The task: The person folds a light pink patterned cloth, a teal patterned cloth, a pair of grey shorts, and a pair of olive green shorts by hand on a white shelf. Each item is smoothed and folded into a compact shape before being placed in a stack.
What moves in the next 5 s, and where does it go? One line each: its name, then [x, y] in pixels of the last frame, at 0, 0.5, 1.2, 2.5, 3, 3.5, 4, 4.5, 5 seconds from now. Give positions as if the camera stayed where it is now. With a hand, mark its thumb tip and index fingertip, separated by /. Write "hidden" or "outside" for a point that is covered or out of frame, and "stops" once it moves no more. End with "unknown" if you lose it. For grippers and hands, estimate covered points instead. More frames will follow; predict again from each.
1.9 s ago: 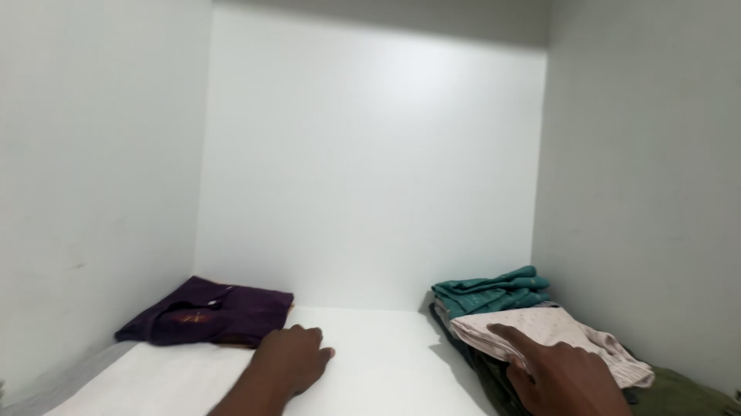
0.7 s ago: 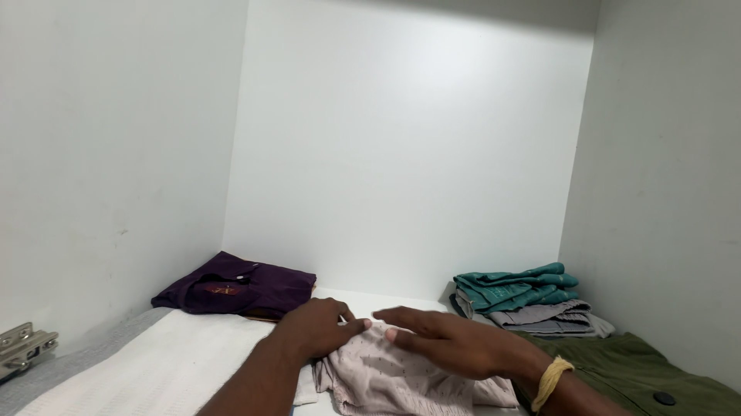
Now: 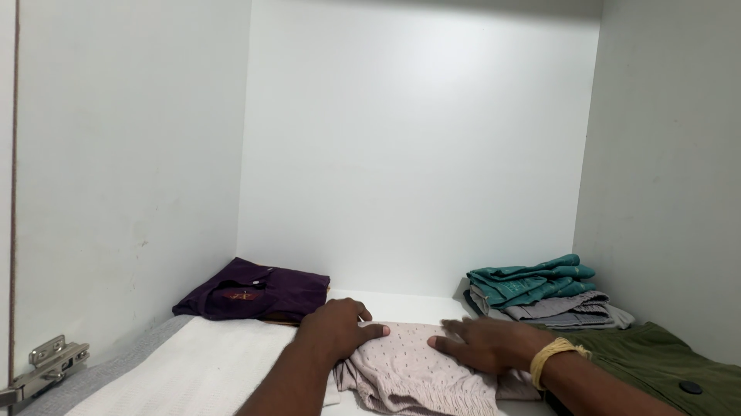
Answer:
light pink patterned cloth: [426, 367] [428, 367] [427, 363] [428, 346] [421, 338] [422, 336] [415, 355] [411, 350] [407, 329]
left hand: [388, 336]/[363, 323] [387, 331]/[367, 318] [388, 328]/[368, 316] [433, 354]/[402, 313] [412, 308]/[394, 311] [392, 304]/[377, 305] [367, 306]/[350, 295] [358, 320]/[340, 307] [352, 281]/[338, 270]
right hand: [433, 340]/[450, 327] [381, 344]/[391, 319] [392, 334]/[413, 317] [422, 310]/[424, 292] [429, 327]/[448, 312] [448, 315]/[446, 290] [440, 322]/[456, 314] [451, 323]/[454, 307] [449, 299]/[453, 289]

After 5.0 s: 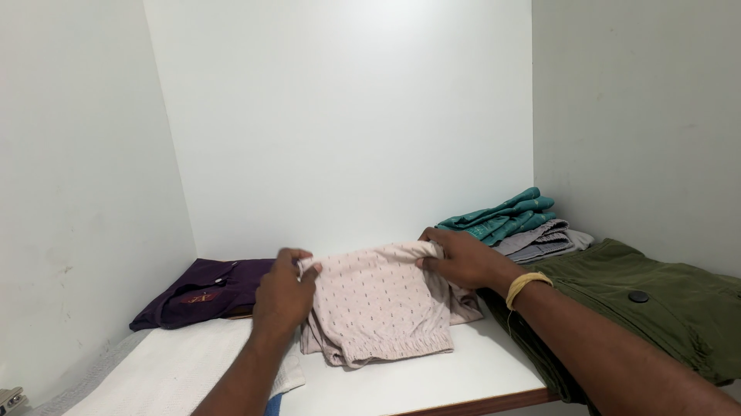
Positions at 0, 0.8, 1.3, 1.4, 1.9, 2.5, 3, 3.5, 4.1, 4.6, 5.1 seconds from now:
light pink patterned cloth: [382, 303] [383, 318] [384, 324] [384, 321] [392, 315] [385, 315] [387, 315] [387, 315] [386, 314] [393, 323] [407, 334]
left hand: [318, 267]/[303, 259] [340, 303]/[327, 303] [366, 292]/[342, 275] [379, 310]/[367, 290] [378, 309]/[362, 294] [377, 308]/[364, 295] [382, 314]/[370, 300] [359, 301]/[330, 300] [381, 319]/[372, 294] [384, 332]/[363, 307] [393, 345]/[352, 314]
right hand: [418, 264]/[423, 253] [420, 293]/[423, 286] [394, 282]/[393, 280] [381, 314]/[380, 301] [405, 298]/[431, 280] [389, 308]/[398, 284] [392, 320]/[392, 294] [400, 307]/[424, 285] [387, 321]/[382, 297] [416, 365]/[418, 313] [437, 375]/[445, 335]

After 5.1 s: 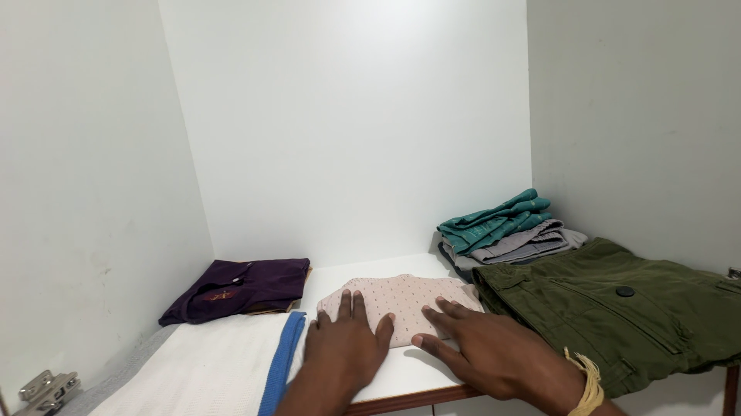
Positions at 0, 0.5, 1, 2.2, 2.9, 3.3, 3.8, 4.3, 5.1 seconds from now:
light pink patterned cloth: [401, 311] [406, 343] [427, 369] [298, 368] [224, 398] [227, 406] [225, 395] [233, 396] [267, 356]
left hand: [388, 320]/[353, 296] [426, 405]/[367, 330] outside/[386, 361] [222, 329]/[147, 304] [151, 410]/[155, 402] [186, 393]/[182, 365] [234, 366]/[220, 336] [242, 362]/[219, 337] [244, 355]/[223, 327]
right hand: [424, 341]/[434, 312] [430, 376]/[478, 371] [503, 410]/[484, 359] [374, 286]/[390, 278] outside/[295, 350] [266, 410]/[286, 369] [224, 377]/[233, 351] [238, 388]/[271, 346] [314, 397]/[299, 354]

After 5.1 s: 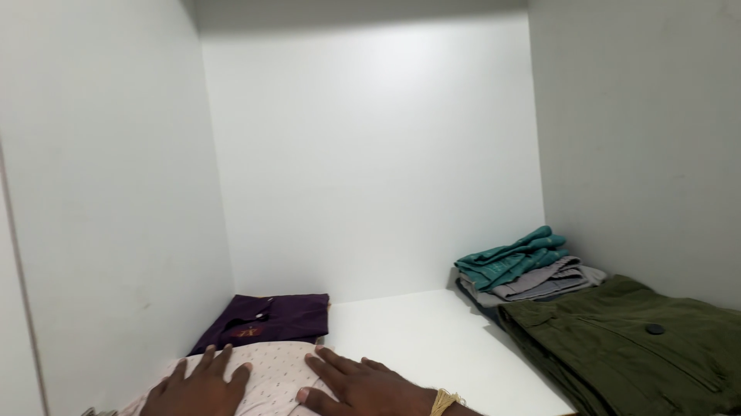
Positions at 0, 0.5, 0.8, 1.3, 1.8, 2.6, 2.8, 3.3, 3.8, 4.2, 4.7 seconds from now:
teal patterned cloth: [509, 259] [509, 259] [509, 259] [509, 259] [429, 263] [427, 252] [401, 264] [344, 301] [365, 305] [370, 310] [387, 318]
left hand: [246, 375]/[225, 348] [232, 371]/[208, 358] [257, 337]/[256, 330] [315, 291]/[307, 291] [291, 342]/[286, 332] [298, 338]/[305, 327] [300, 337]/[303, 331] [318, 329]/[321, 320] [376, 320]/[371, 307] stops
right hand: [319, 412]/[303, 373] outside/[350, 390] unknown

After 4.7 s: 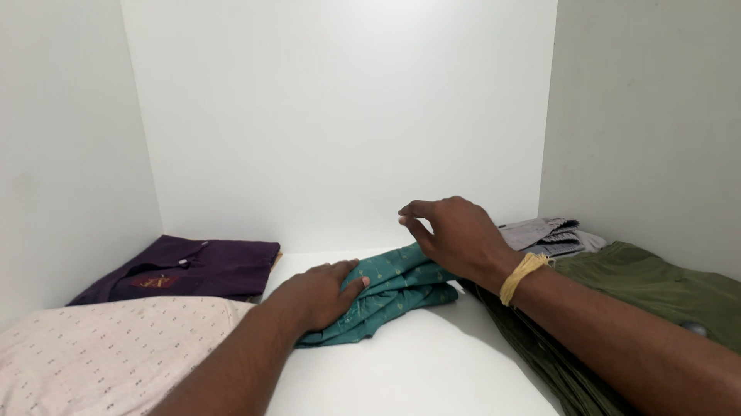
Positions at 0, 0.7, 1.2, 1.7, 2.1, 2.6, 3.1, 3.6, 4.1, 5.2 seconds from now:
teal patterned cloth: [382, 294] [378, 301] [384, 306] [386, 296] [394, 292] [393, 283] [393, 282] [391, 257] [387, 274] [397, 305]
left hand: [364, 280]/[351, 266] [364, 281]/[329, 277] [346, 293]/[298, 301] [350, 289]/[333, 250] [352, 288]/[346, 247] [330, 278]/[330, 229] [338, 279]/[330, 248] [332, 269]/[336, 251] [305, 267]/[339, 263] [374, 300]/[336, 280]
right hand: [398, 229]/[403, 224] [414, 243]/[444, 271] [427, 264]/[437, 226] [435, 274]/[439, 228] [431, 287]/[440, 216] [461, 305]/[442, 245] [454, 309]/[445, 260] [443, 277]/[436, 231] [444, 288]/[426, 244] [418, 257]/[424, 275]

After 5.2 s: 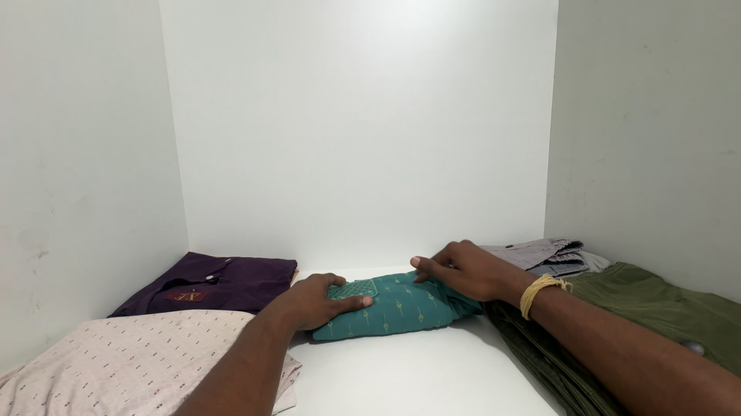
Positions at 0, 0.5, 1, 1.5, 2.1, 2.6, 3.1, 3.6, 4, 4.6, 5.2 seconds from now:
teal patterned cloth: [394, 305] [385, 302] [388, 305] [389, 300] [391, 298] [391, 299] [388, 298] [387, 291] [382, 285] [380, 261] [370, 265]
left hand: [373, 301]/[338, 284] [398, 336]/[355, 285] [398, 301]/[359, 286] [402, 332]/[361, 288] [403, 336]/[361, 287] [400, 336]/[362, 287] [396, 337]/[359, 286] [374, 330]/[368, 282] [339, 315]/[351, 285] [344, 260]/[330, 246] [325, 221]/[312, 218]
right hand: [413, 261]/[420, 279] [395, 302]/[383, 276] [405, 279]/[420, 280] [401, 289]/[398, 271] [418, 327]/[398, 279] [428, 329]/[400, 280] [429, 329]/[396, 280] [429, 299]/[399, 267] [429, 289]/[401, 254] [434, 282]/[428, 251] [414, 254]/[429, 231]

